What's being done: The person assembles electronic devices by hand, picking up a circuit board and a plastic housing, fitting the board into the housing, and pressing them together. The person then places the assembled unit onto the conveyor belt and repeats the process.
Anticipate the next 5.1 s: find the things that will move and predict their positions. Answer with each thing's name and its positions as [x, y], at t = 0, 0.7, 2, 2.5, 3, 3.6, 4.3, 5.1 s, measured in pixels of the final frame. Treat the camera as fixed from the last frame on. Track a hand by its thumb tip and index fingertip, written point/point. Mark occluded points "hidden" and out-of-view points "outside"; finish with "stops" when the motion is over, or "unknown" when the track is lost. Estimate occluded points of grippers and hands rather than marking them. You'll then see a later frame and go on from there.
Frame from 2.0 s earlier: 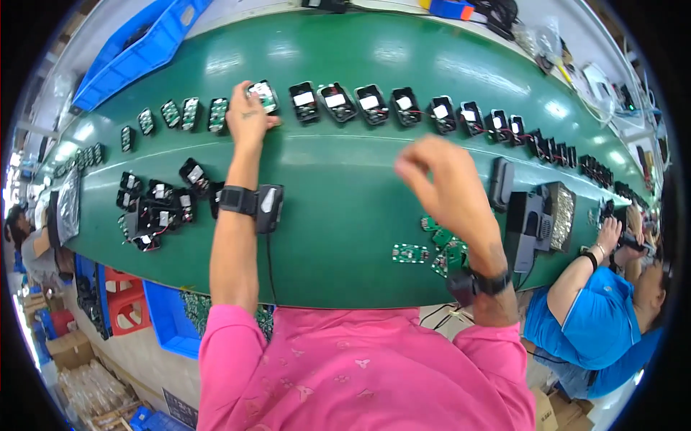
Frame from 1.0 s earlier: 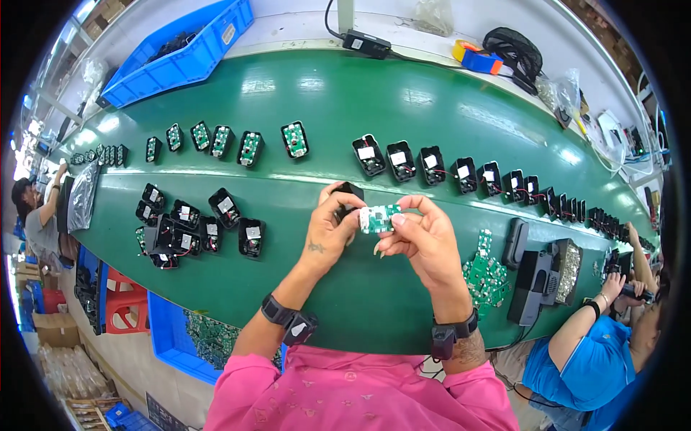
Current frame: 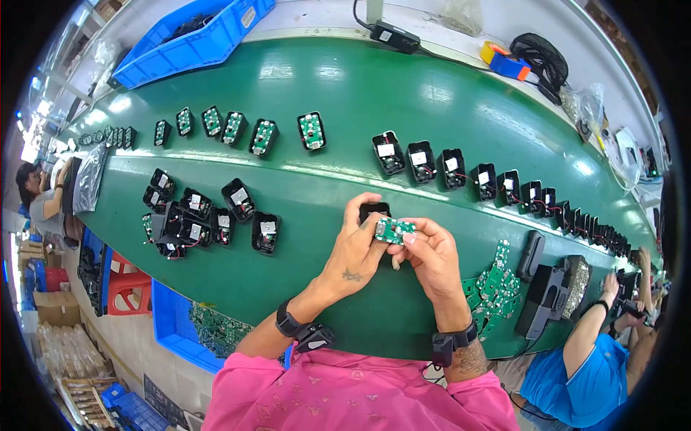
black plastic housing: [374, 215] [364, 212] [392, 225] [366, 224] [383, 221] [395, 228] [382, 226] [404, 234]
left hand: [387, 234]/[387, 221] [377, 228]/[378, 220] [399, 238]/[399, 206] [368, 235]/[367, 203] [379, 237]/[382, 199] [382, 237]/[390, 205] [381, 243]/[379, 204] [385, 244]/[402, 210]
right hand: [407, 236]/[398, 224] [398, 233]/[394, 222] [402, 239]/[408, 229] [377, 240]/[376, 234] [394, 243]/[396, 246] [390, 249]/[394, 250] [388, 242]/[389, 241] [405, 244]/[412, 252]

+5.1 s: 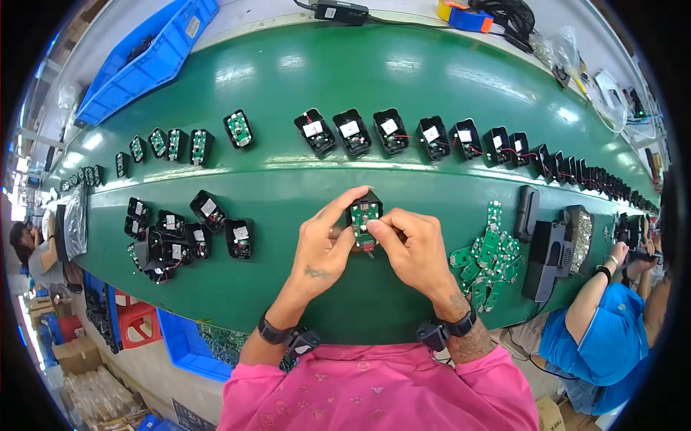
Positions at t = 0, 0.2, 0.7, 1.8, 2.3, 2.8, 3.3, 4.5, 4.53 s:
black plastic housing: [365, 217] [365, 217] [358, 210] [277, 129] stops
green circuit board: [365, 224] [365, 220] [358, 212] [277, 128] stops
black plastic housing: [315, 131] [315, 131] [315, 131] [319, 159] [351, 196] [377, 211] [381, 222] [412, 231] [413, 231]
green circuit board: hidden hidden hidden hidden [428, 190] [419, 218] [394, 214] [408, 231] [409, 231]
left hand: [351, 229]/[362, 187] [359, 224]/[364, 190] [351, 205]/[355, 184] [337, 173]/[318, 126] [358, 198]/[368, 182] [396, 224]/[398, 205] [395, 224]/[396, 221] [410, 239]/[409, 200] [412, 239]/[411, 201]
right hand: [372, 226]/[383, 232] [375, 226]/[389, 231] [362, 214]/[362, 183] [463, 246]/[472, 240] [435, 197]/[432, 170] [425, 225]/[427, 214] [413, 232]/[408, 216] [421, 232]/[421, 215] [420, 233]/[420, 217]

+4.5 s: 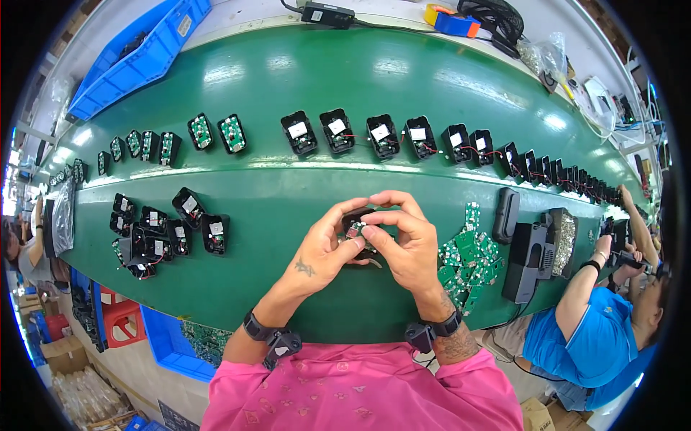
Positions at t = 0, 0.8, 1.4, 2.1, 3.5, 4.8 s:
black plastic housing: [360, 230] [354, 216] [363, 221] [371, 219] [384, 224] [266, 122]
green circuit board: [357, 230] [367, 225] [373, 229] [384, 222] [385, 224] [266, 120]
left hand: [360, 238]/[361, 200] [352, 235]/[345, 184] [361, 243]/[360, 194] [367, 246]/[364, 194] [377, 223]/[381, 202] [330, 144]/[322, 98]
right hand: [368, 232]/[367, 216] [372, 237]/[375, 238] [376, 240]/[379, 240] [394, 222]/[393, 223] [390, 219]/[390, 195] [350, 246]/[346, 200]

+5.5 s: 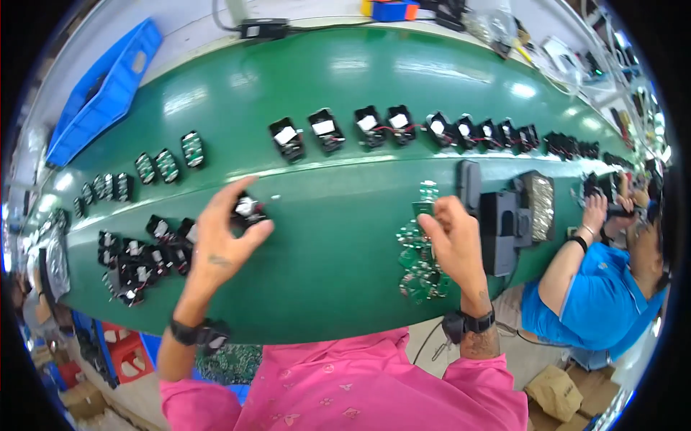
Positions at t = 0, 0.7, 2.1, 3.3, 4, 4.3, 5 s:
black plastic housing: [248, 211] [306, 217] [331, 220] [314, 205] [320, 210] [311, 205] [313, 210]
green circuit board: [424, 209] [361, 231] [349, 227] [322, 216] [329, 220] [318, 215] [340, 222]
left hand: [268, 226]/[249, 184] [317, 218]/[321, 216] [350, 246]/[335, 191] [322, 226]/[314, 193] [323, 235]/[329, 201] [318, 225]/[310, 189] [323, 232]/[319, 192]
right hand: [422, 222]/[429, 215] [375, 234]/[352, 211] [366, 215]/[362, 211] [341, 223]/[343, 223] [340, 236]/[342, 236] [331, 227]/[335, 224] [346, 219]/[349, 231]

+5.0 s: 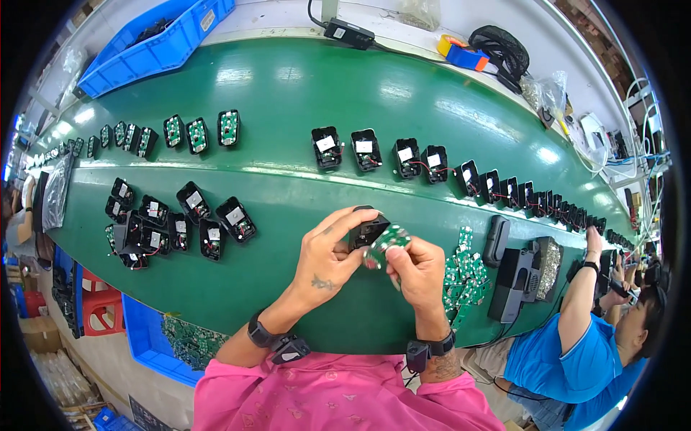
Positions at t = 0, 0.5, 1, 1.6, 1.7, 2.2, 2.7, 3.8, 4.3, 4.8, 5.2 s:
black plastic housing: [368, 228] [359, 224] [354, 229] [259, 129] stops
green circuit board: [387, 246] [361, 236] [354, 230] [259, 127] stops
black plastic housing: [326, 148] [326, 148] [326, 148] [326, 148] [326, 148] [315, 142] [362, 215] [372, 224] [391, 234] [388, 222] [389, 224]
green circuit board: hidden hidden hidden hidden hidden [465, 250] [403, 229] [381, 229] [386, 238] [391, 232] [390, 239]
left hand: [366, 251]/[374, 213] [345, 239]/[356, 202] [350, 226]/[352, 207] [249, 119]/[250, 111] [251, 115]/[249, 104] [326, 165]/[308, 119] [365, 227]/[377, 217] [380, 248]/[371, 193] [393, 249]/[392, 209] [386, 243]/[387, 205] [379, 245]/[399, 215]
right hand: [390, 244]/[389, 256] [370, 230]/[380, 245] [358, 227]/[358, 203] [351, 254]/[360, 227] [389, 254]/[396, 240] [462, 260]/[475, 252] [419, 234]/[413, 217] [392, 238]/[399, 229] [395, 241]/[395, 229] [401, 243]/[405, 239] [399, 250]/[403, 246]

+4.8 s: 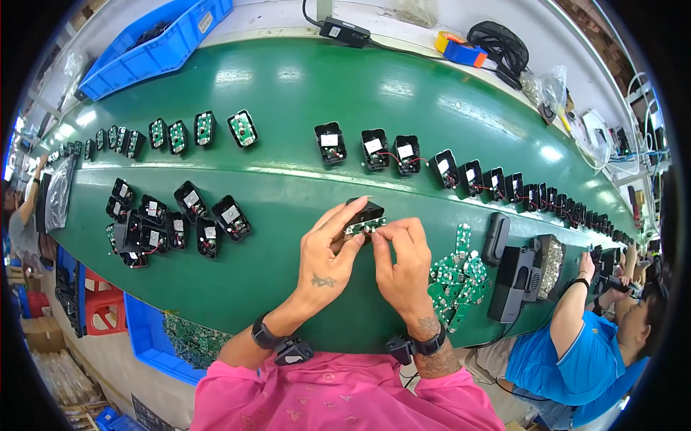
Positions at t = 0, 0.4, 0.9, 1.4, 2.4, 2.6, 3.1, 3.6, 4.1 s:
black plastic housing: [365, 217] [368, 218] [372, 221] [382, 224] [385, 223] [387, 226] [389, 229] stops
green circuit board: [366, 226] [366, 234] [369, 232] [356, 236] [376, 247] [381, 251] [384, 242] [382, 252] [386, 237]
left hand: [361, 238]/[362, 200] [355, 240]/[374, 209] [360, 243]/[371, 211] [368, 243]/[362, 203] [373, 243]/[373, 213] [368, 243]/[379, 214] [367, 240]/[384, 209] stops
right hand: [377, 237]/[381, 234] [376, 245]/[379, 241] [373, 244]/[378, 240] [363, 249]/[372, 238] [387, 247]/[380, 254] [391, 247]/[395, 256] [392, 239]/[397, 246] [388, 248]/[396, 264] [393, 231]/[399, 242]

